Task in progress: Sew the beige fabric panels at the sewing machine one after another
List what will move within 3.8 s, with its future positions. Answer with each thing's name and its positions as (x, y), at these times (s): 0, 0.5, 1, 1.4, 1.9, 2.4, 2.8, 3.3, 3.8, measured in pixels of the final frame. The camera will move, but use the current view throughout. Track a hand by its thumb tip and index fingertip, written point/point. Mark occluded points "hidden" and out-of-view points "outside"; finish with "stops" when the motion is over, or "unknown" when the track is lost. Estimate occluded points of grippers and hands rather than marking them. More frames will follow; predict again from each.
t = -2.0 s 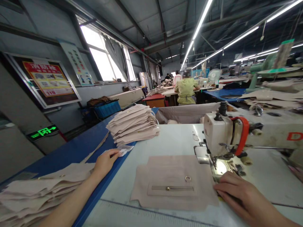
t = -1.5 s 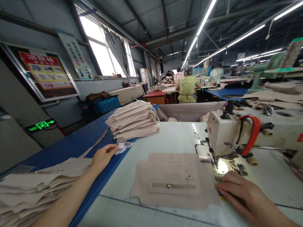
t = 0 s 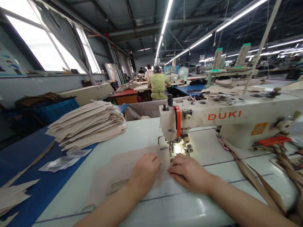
beige fabric panel with zipper: (127, 177) (130, 173) (132, 171) (133, 169) (133, 168) (132, 169) (132, 167) (137, 162) (139, 158)
small white label: (157, 160) (166, 164) (169, 161) (148, 158) (148, 157) (148, 158) (148, 158) (152, 154) (153, 151)
left hand: (156, 162)/(159, 168) (162, 162)/(166, 166) (164, 161)/(167, 166) (165, 160)/(169, 163) (164, 159)/(170, 162) (163, 161)/(170, 162) (165, 166)/(170, 158) (169, 161)/(173, 155) (169, 159)/(174, 152)
right hand: (172, 175)/(169, 177) (172, 172)/(171, 174) (173, 173)/(172, 175) (172, 173)/(171, 175) (172, 172)/(170, 175) (173, 164)/(171, 164) (173, 162)/(172, 165) (176, 157)/(176, 161) (176, 155)/(176, 158)

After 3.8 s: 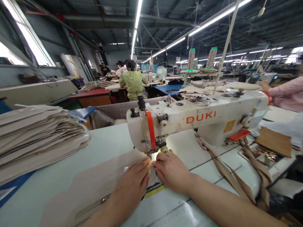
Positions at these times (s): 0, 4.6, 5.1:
beige fabric panel with zipper: (100, 189) outside outside
left hand: (147, 174)/(153, 164) outside unknown

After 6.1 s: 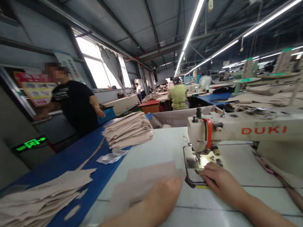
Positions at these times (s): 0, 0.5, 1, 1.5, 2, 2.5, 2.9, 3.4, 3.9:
beige fabric panel with zipper: (144, 187) (161, 182) (162, 178) (161, 178) (161, 178) (161, 178) (161, 178) (161, 174) (161, 172)
small white label: hidden hidden hidden (114, 156) (115, 158) (112, 154) (133, 161) (191, 171) (174, 161)
left hand: (181, 187)/(186, 192) (186, 192)/(188, 174) (174, 175)/(178, 166) (114, 158)/(116, 160) (113, 159)/(112, 162) (111, 155)/(111, 159) (139, 158)/(140, 158) (185, 168)/(189, 174) (190, 169)/(194, 176)
right hand: (203, 174)/(199, 179) (202, 173)/(199, 177) (201, 184)/(199, 188) (200, 182)/(198, 186) (200, 182)/(195, 183) (200, 181)/(198, 185) (201, 176)/(200, 183) (202, 182)/(198, 182) (202, 181)/(198, 182)

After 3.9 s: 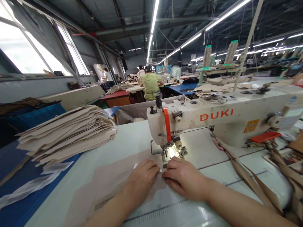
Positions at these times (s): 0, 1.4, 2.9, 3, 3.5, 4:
beige fabric panel with zipper: (116, 187) (117, 185) (125, 174) (126, 172) (125, 170) (124, 166)
small white label: (136, 166) (137, 166) (144, 159) (144, 158) (145, 157) hidden
left hand: (155, 170)/(160, 175) (154, 169)/(162, 169) (161, 168)/(167, 160) (162, 166)/(167, 159) (162, 165)/(167, 158) (161, 161)/(165, 154)
right hand: (167, 180)/(164, 181) (166, 179)/(164, 181) (169, 162)/(171, 166) stops

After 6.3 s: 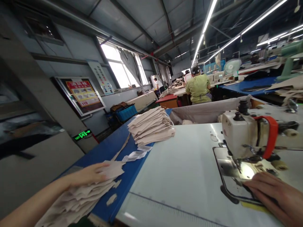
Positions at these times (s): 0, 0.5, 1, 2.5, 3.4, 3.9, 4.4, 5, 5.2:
beige fabric panel with zipper: hidden (92, 177) hidden (190, 186) (188, 183) (188, 183) (188, 183) (189, 174) (188, 173)
small white label: hidden hidden hidden hidden (149, 147) (143, 147) (214, 177) (232, 179) (204, 163)
right hand: (250, 189)/(241, 185) (251, 189)/(243, 185) (251, 188)/(243, 186) (241, 204)/(232, 199) (241, 203)/(230, 194) (241, 201)/(230, 196) (243, 199)/(236, 199) (245, 206)/(241, 206) (245, 206)/(240, 205)

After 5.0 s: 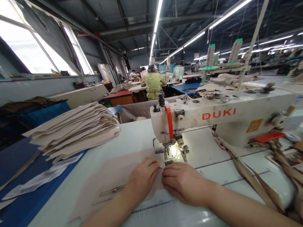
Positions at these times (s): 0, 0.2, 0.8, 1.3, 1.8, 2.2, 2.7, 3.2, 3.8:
beige fabric panel with zipper: (118, 181) (119, 179) (119, 177) (119, 176) (119, 177) (119, 180) (121, 178) (127, 170) (128, 167)
small white label: (160, 168) (140, 161) (139, 161) (140, 161) (140, 164) (140, 164) (143, 162) (147, 156) (147, 155)
left hand: (155, 167)/(160, 170) (154, 165)/(160, 168) (152, 168)/(161, 167) (149, 168)/(162, 167) (152, 169)/(162, 166) (152, 170)/(162, 167) (160, 171)/(165, 161) (164, 163)/(167, 156) (165, 163)/(168, 155)
right hand: (164, 187)/(163, 189) (165, 187)/(163, 188) (163, 194)/(165, 193) (163, 194)/(167, 193) (164, 188)/(165, 188) (166, 171)/(164, 172) (167, 166)/(168, 169) (170, 161)/(171, 163) (170, 159)/(171, 163)

